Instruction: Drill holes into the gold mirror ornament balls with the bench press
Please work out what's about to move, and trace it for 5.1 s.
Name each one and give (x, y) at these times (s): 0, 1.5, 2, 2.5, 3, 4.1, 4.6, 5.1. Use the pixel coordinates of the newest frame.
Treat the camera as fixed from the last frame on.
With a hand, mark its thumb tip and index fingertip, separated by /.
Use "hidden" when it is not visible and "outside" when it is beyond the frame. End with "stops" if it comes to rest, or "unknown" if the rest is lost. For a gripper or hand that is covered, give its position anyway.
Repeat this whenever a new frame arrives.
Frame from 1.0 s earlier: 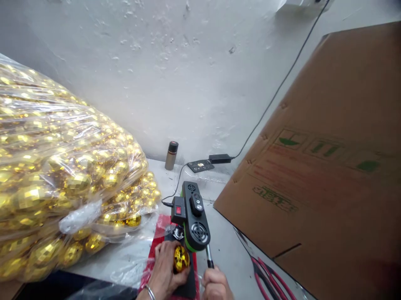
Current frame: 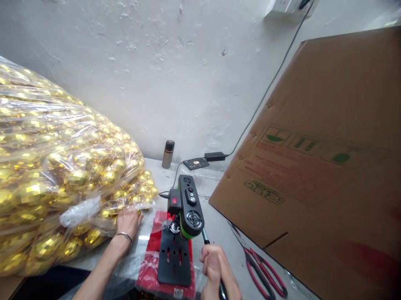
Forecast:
gold mirror ball: hidden (176, 251) (177, 251) (177, 252) (177, 252) (175, 260) hidden hidden
drill press lever with black grip: (214, 265) (219, 263) (207, 254) (206, 253) (206, 255) (219, 257) stops
left hand: (139, 213)/(138, 216) (180, 257)/(179, 240) (180, 260)/(178, 243) (179, 261)/(179, 242) (179, 260)/(178, 242) (175, 276)/(177, 251) (154, 197)/(153, 199) (153, 227)/(151, 222)
right hand: (213, 251)/(202, 270) (215, 246)/(204, 267) (213, 268)/(196, 281) (211, 269)/(194, 280) (213, 269)/(196, 283) (219, 243)/(203, 260) unknown

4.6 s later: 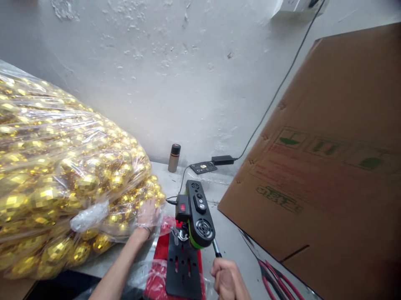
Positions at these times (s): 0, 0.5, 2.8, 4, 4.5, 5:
gold mirror ball: hidden (160, 238) (185, 261) (183, 282) hidden hidden
drill press lever with black grip: (233, 272) (233, 271) (217, 266) (233, 278) (231, 276) (228, 275)
left hand: (161, 202)/(160, 204) (160, 234)/(158, 228) (185, 270)/(183, 248) (181, 291)/(181, 268) (147, 205)/(148, 200) (148, 237)/(152, 233)

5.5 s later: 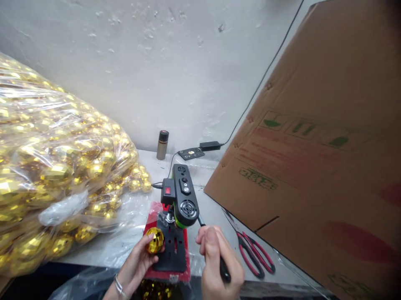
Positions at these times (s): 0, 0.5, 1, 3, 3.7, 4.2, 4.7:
gold mirror ball: (155, 240) (162, 239) (168, 239) (173, 241) stops
drill press lever with black grip: (213, 248) (214, 252) (213, 250) hidden hidden (200, 242) (201, 246)
left hand: (158, 236)/(156, 235) (170, 237)/(162, 226) (173, 246)/(167, 228) (176, 247)/(174, 230) stops

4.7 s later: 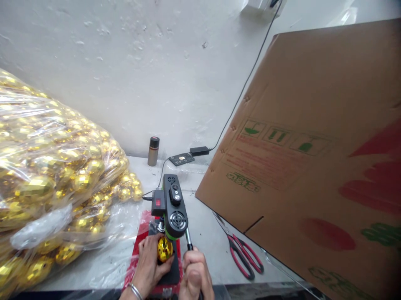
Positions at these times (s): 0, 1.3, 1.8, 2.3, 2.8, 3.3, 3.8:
drill press lever with black grip: (192, 254) (196, 244) stops
clear plastic bag of gold balls: (56, 179) (56, 179) outside outside outside (7, 168) (8, 170)
right hand: (194, 270)/(179, 281) (128, 252)/(128, 241) (127, 211)/(113, 203) (115, 195)/(111, 196) (120, 234)/(106, 229) (107, 244)/(101, 242) (134, 220)/(139, 213)

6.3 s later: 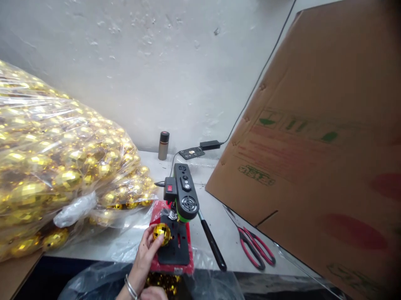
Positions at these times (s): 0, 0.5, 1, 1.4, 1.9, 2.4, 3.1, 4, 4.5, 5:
gold mirror ball: (162, 234) (171, 235) (175, 236) (176, 238) (177, 238) (176, 237) (176, 236) (177, 267) hidden hidden
drill press lever with black grip: (212, 242) (212, 242) (212, 242) (203, 230) (201, 232) (202, 233) (203, 237) (209, 242) (210, 245) (213, 240)
left hand: (162, 234)/(158, 226) (175, 240)/(169, 225) (177, 244)/(176, 228) (177, 246)/(176, 230) (177, 246)/(177, 231) (177, 245)/(177, 229) (178, 245)/(177, 226) (156, 224)/(156, 211) (153, 202)/(153, 197) (168, 229)/(161, 218)

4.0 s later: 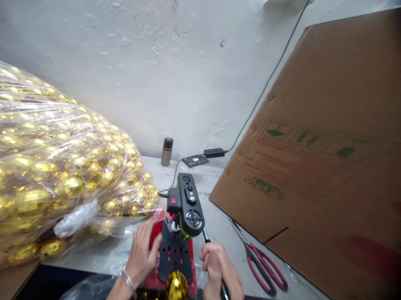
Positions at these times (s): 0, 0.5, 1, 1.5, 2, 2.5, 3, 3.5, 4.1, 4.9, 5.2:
gold mirror ball: hidden hidden (164, 241) (172, 250) (176, 250) stops
drill press lever with black grip: (215, 264) (215, 267) (218, 263) (218, 266) (219, 266) (208, 256) (207, 254) (207, 253) (206, 254) (201, 257) (202, 257)
left hand: (156, 236)/(157, 221) (154, 211)/(154, 205) (169, 243)/(162, 229) (177, 258)/(171, 238) (182, 258)/(178, 239) (181, 259)/(179, 241) (182, 259)/(179, 240) (181, 258)/(179, 241) (182, 259)/(179, 242) (181, 259)/(178, 239) (181, 258)/(179, 237)
right hand: (211, 252)/(201, 272) (212, 253)/(203, 270) (213, 248)/(206, 266) (212, 255)/(204, 269) (214, 253)/(205, 270) (211, 266)/(197, 281) (212, 268)/(196, 279) (213, 270)/(196, 281) (215, 271)/(196, 283) (205, 277)/(190, 280) (204, 273)/(194, 279)

